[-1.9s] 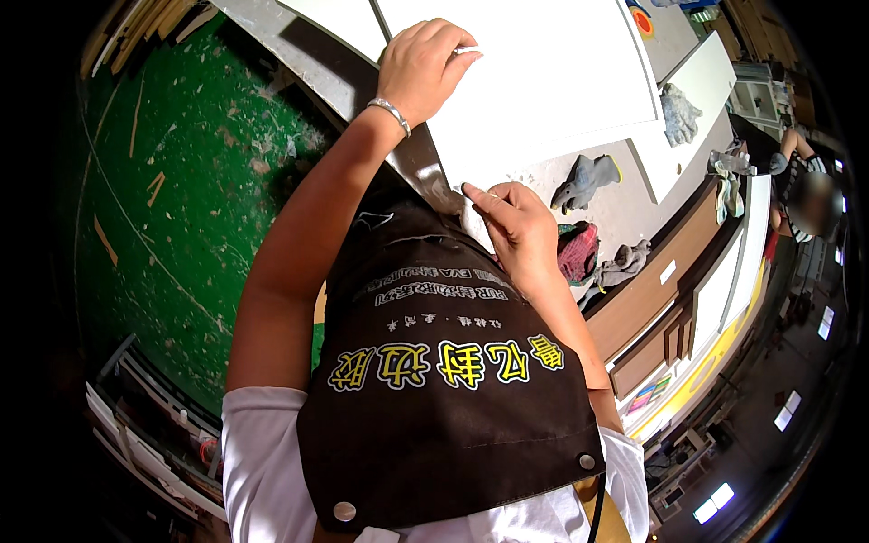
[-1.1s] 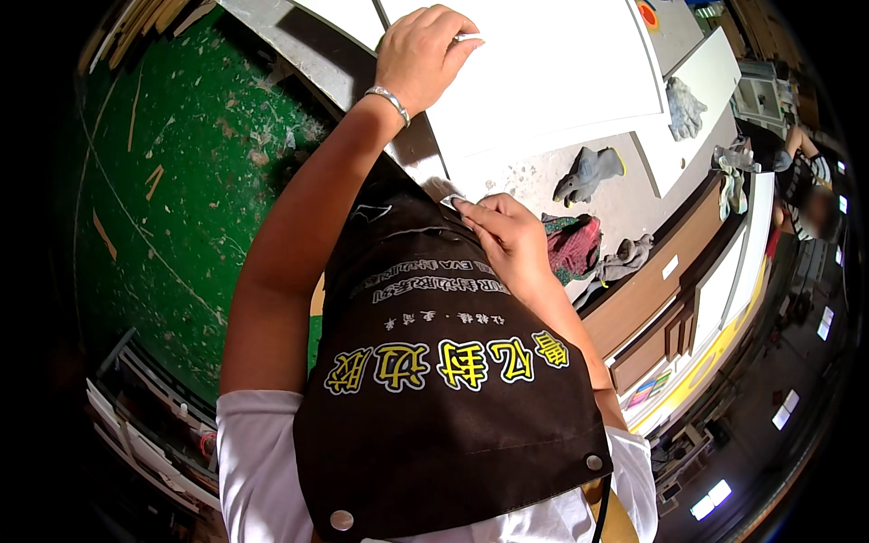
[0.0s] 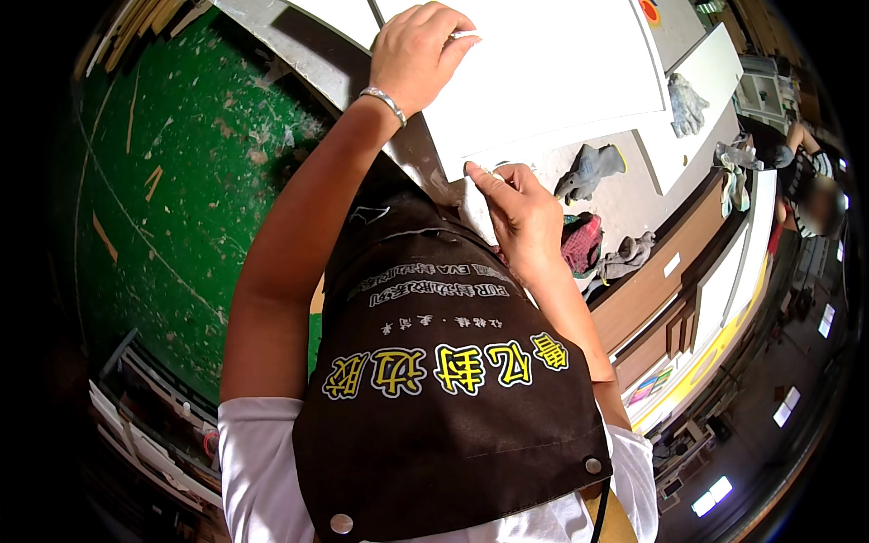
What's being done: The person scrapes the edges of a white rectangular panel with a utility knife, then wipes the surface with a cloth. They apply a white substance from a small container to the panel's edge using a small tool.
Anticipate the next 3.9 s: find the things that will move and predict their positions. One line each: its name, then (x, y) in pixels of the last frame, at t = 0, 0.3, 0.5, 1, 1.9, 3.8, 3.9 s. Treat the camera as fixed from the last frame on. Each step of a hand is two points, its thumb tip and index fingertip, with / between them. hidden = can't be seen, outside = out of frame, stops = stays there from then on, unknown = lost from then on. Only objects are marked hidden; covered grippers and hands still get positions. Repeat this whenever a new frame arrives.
small metal utility blade: (478, 172) (478, 174) (472, 170) (470, 173) (456, 195) (480, 194) (480, 197)
small white filler stick: (464, 34) (464, 33) (463, 33) (463, 32) (463, 34) (480, 54) (480, 54)
left hand: (475, 38)/(467, 27) (476, 38)/(465, 27) (476, 37)/(466, 27) (475, 36)/(465, 27) (476, 36)/(465, 26) (483, 59)/(482, 48) (482, 58)/(482, 47)
right hand: (487, 198)/(472, 168) (495, 198)/(472, 171) (485, 197)/(469, 169) (487, 199)/(467, 175) (478, 205)/(447, 169) (446, 168)/(489, 169) (444, 171)/(488, 171)

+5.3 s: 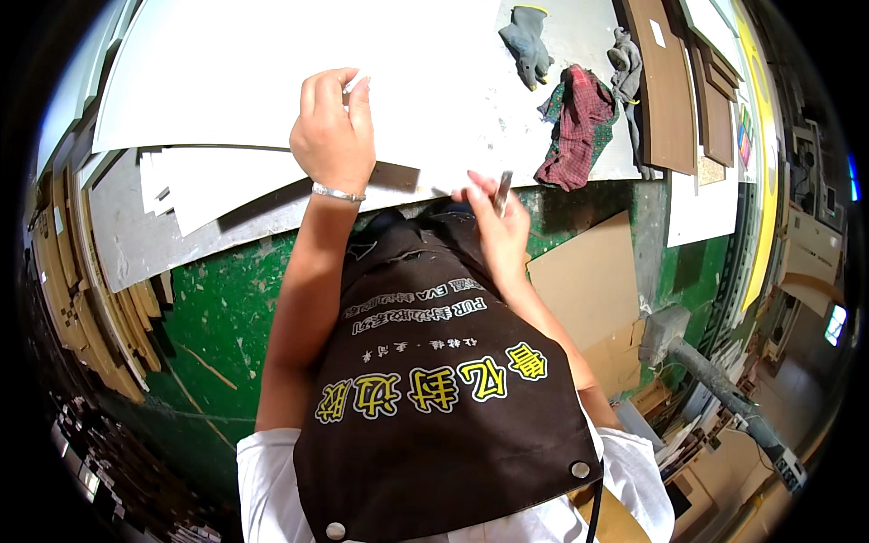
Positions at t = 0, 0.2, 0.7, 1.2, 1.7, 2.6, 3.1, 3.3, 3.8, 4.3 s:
small metal utility blade: (502, 191) (482, 142) (467, 182) (447, 238) (457, 236) (464, 157) (470, 159) (463, 161) (466, 174) (485, 177)
small white filler stick: (353, 84) (350, 84) (369, 134) (405, 230) (420, 233) (368, 67) stops
left hand: (363, 78)/(351, 75) (362, 78)/(350, 75) (371, 138)/(368, 127) (410, 235)/(411, 221) (419, 239)/(420, 230) (377, 66)/(368, 60) stops
right hand: (471, 189)/(468, 173) (444, 146)/(462, 124) (488, 189)/(491, 157) (459, 258)/(458, 234) (484, 259)/(460, 234) (483, 174)/(472, 152) (491, 176)/(472, 156) (485, 175)/(470, 156) (483, 186)/(466, 169) (493, 184)/(475, 167)

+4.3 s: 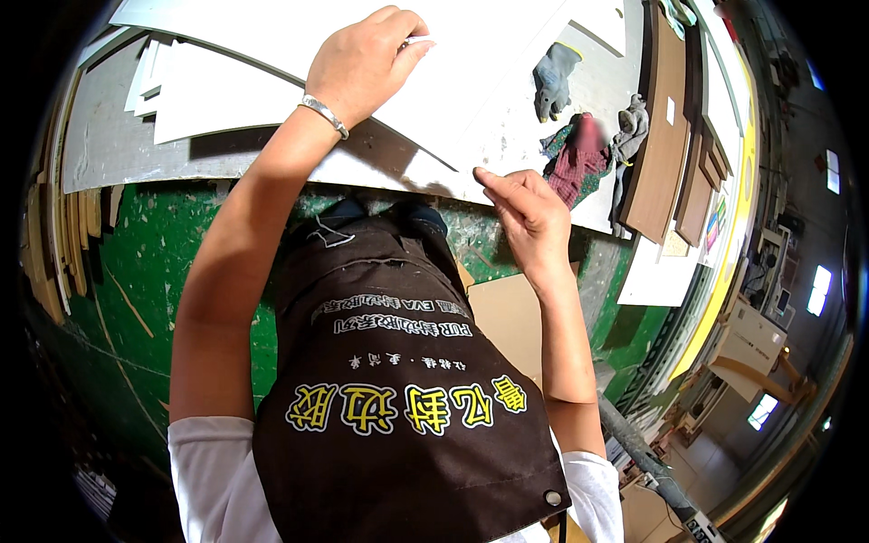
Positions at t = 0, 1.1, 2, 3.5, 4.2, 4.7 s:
small metal utility blade: (485, 185) (508, 168) (503, 204) (434, 239) (558, 239) (551, 190)
right hand: (488, 194)/(479, 172) (501, 185)/(509, 158) (472, 195)/(470, 187) (435, 242)/(439, 189) (548, 223)/(547, 224) (527, 175)/(531, 166)

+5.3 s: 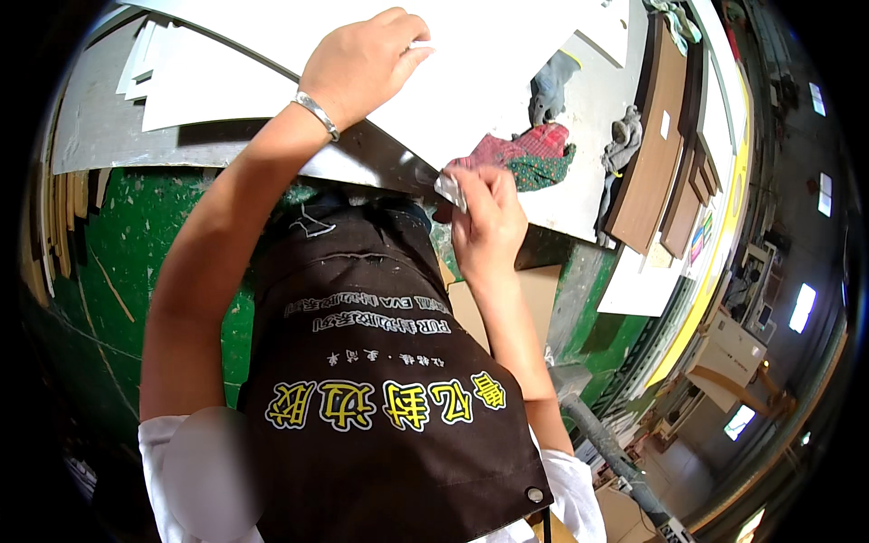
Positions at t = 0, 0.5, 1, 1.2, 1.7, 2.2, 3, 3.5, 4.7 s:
small metal utility blade: (451, 190) (449, 193) (475, 216) (439, 204) (434, 205) (439, 213) (570, 204) (478, 151) (423, 224)
right hand: (463, 198)/(452, 168) (462, 203)/(453, 175) (463, 207)/(466, 176) (452, 210)/(445, 170) (449, 205)/(442, 173) (456, 205)/(446, 175) (543, 178)/(547, 164) (445, 139)/(458, 128) (419, 217)/(419, 182)

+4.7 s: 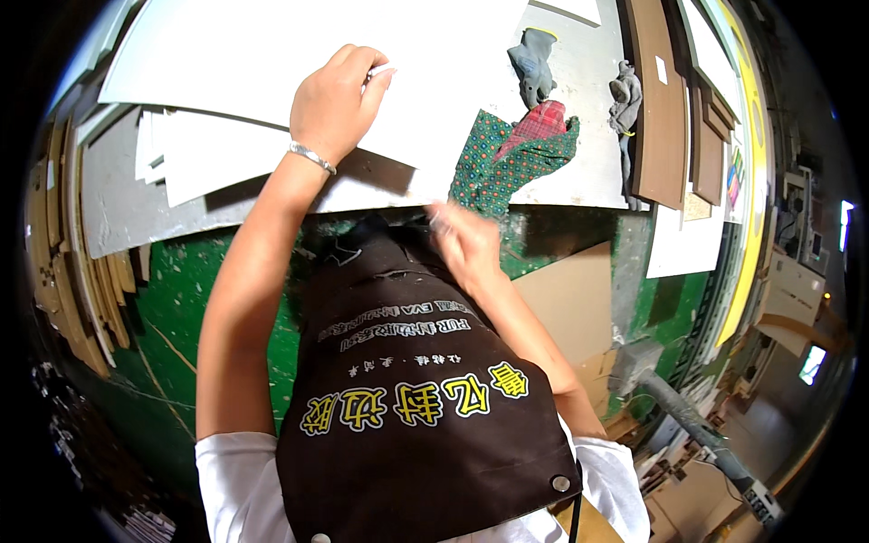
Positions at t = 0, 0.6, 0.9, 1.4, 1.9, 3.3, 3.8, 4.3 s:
small metal utility blade: (441, 231) (492, 205) (516, 187) (498, 195) hidden hidden outside outside
small white filler stick: (380, 69) (356, 66) (326, 80) (426, 232) hidden hidden hidden (486, 40)
left hand: (389, 68)/(378, 64) (366, 67)/(356, 63) (339, 75)/(328, 71) (425, 234)/(429, 226) (440, 221)/(435, 214) (510, 32)/(504, 30) (497, 37)/(494, 38) (487, 39)/(483, 39)
right hand: (438, 224)/(426, 193) (464, 205)/(468, 198) (491, 205)/(495, 164) (479, 209)/(465, 178) (470, 212)/(450, 188) (571, 94)/(567, 88) outside outside

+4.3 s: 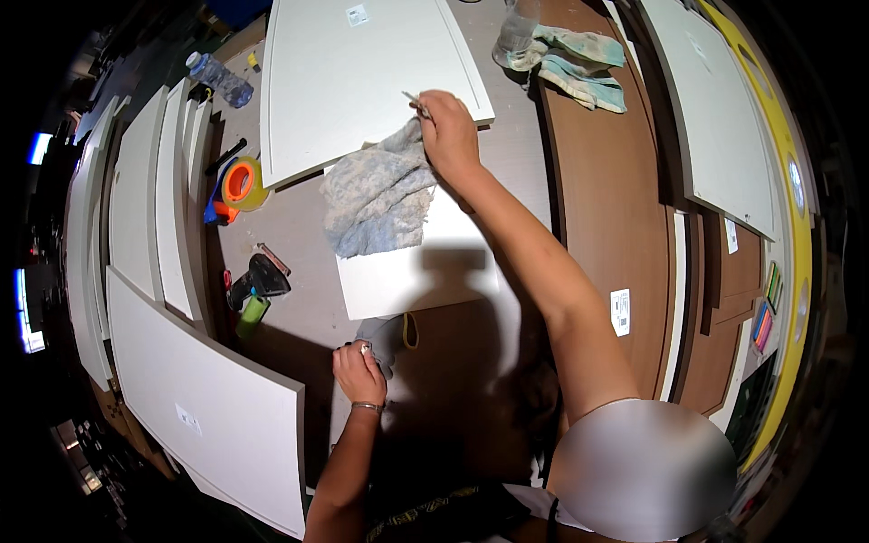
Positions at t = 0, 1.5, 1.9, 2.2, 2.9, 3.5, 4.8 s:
small metal utility blade: (415, 103) (473, 45) (474, 64) (473, 68) (510, 96) (436, 43) outside
small round container of white paste: outside outside outside outside outside (430, 52) outside
left hand: (365, 349)/(364, 345) (366, 348)/(364, 344) (369, 349)/(365, 340) (370, 349)/(365, 341) (371, 347)/(367, 339) (379, 348)/(373, 340) outside/(360, 534)
right hand: (426, 114)/(420, 104) (483, 59)/(475, 54) (480, 76)/(472, 68) (478, 80)/(471, 71) (476, 93)/(505, 73) (413, 62)/(448, 23) outside/(361, 523)

